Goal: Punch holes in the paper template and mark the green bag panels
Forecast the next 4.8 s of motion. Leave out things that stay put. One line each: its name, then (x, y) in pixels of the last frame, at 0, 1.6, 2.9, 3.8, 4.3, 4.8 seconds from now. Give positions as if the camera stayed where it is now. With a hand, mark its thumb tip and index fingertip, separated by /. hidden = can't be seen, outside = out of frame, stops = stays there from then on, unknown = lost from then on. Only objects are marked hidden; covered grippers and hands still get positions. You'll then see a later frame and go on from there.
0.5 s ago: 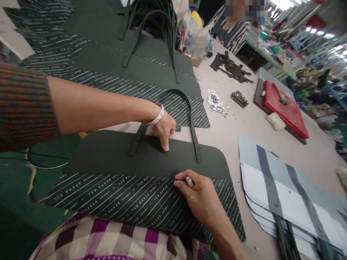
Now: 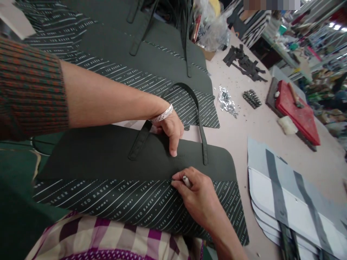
green bag panel with white backing: (144, 184) (149, 185) hidden hidden (166, 128) (154, 129)
metal tool wrapped in white tape: (187, 181) (192, 175) (253, 195) hidden hidden (243, 138)
right hand: (177, 182)/(174, 183) (179, 176)/(186, 178) (237, 183)/(235, 188) (246, 118)/(249, 116) (241, 113)/(244, 111) (229, 116)/(227, 122)

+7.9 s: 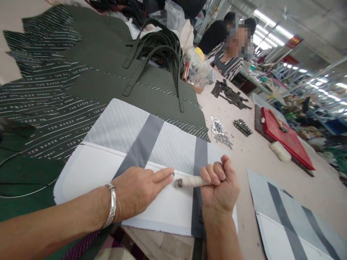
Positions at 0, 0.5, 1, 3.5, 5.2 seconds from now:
metal tool wrapped in white tape: (194, 181) (193, 181) (195, 180) (158, 169) outside
left hand: (155, 184)/(171, 178) (154, 186)/(171, 180) (155, 184)/(172, 180) (157, 189)/(159, 190) outside/(227, 231)
right hand: (228, 160)/(225, 159) (224, 158)/(222, 158) (236, 159)/(227, 162) (149, 145)/(147, 157) outside

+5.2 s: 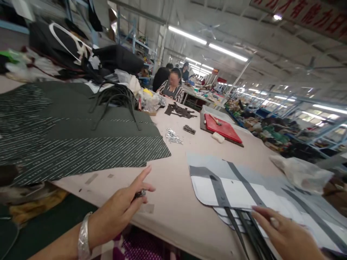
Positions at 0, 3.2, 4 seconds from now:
green bag panel with white backing: (92, 141) (122, 189) (130, 216)
metal tool wrapped in white tape: (274, 222) (204, 213) (174, 213)
left hand: (144, 192)/(150, 167) (153, 165)/(156, 167) (153, 194)/(156, 192)
right hand: (257, 215)/(254, 215) (184, 204)/(186, 208) (161, 214)/(160, 219)

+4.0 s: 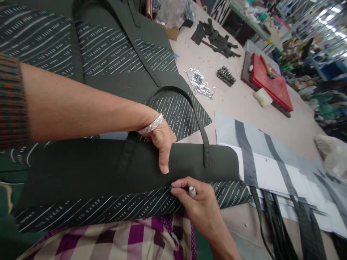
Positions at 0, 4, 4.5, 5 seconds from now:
green bag panel with white backing: (136, 184) (140, 120) hidden hidden
metal tool wrapped in white tape: (192, 191) hidden hidden (228, 116)
right hand: (175, 189)/(172, 191) (209, 100)/(212, 100) (214, 97)/(216, 98) (211, 95)/(210, 103)

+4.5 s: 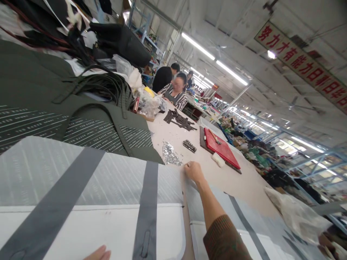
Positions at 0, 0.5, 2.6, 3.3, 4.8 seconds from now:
green bag panel with white backing: hidden hidden (75, 224) (70, 216) (76, 213)
metal tool wrapped in white tape: hidden (195, 194) (143, 215) (135, 205) (60, 199)
right hand: (183, 166)/(186, 166) (179, 173)/(180, 180) (173, 178)/(170, 179) (161, 177)/(158, 182) (35, 182)/(35, 195)

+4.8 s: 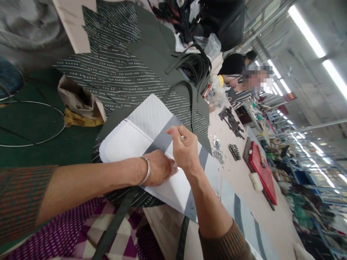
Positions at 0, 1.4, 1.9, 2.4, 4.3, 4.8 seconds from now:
green bag panel with white backing: (160, 153) (173, 184) (266, 232) outside stops
green bag panel with white backing: (122, 116) (122, 116) (122, 116) (122, 116) (154, 148) (162, 152)
metal tool wrapped in white tape: (181, 144) outside outside hidden hidden outside
left hand: (168, 174)/(170, 174) (187, 178)/(177, 178) unknown
right hand: (174, 128)/(168, 135) outside outside outside unknown

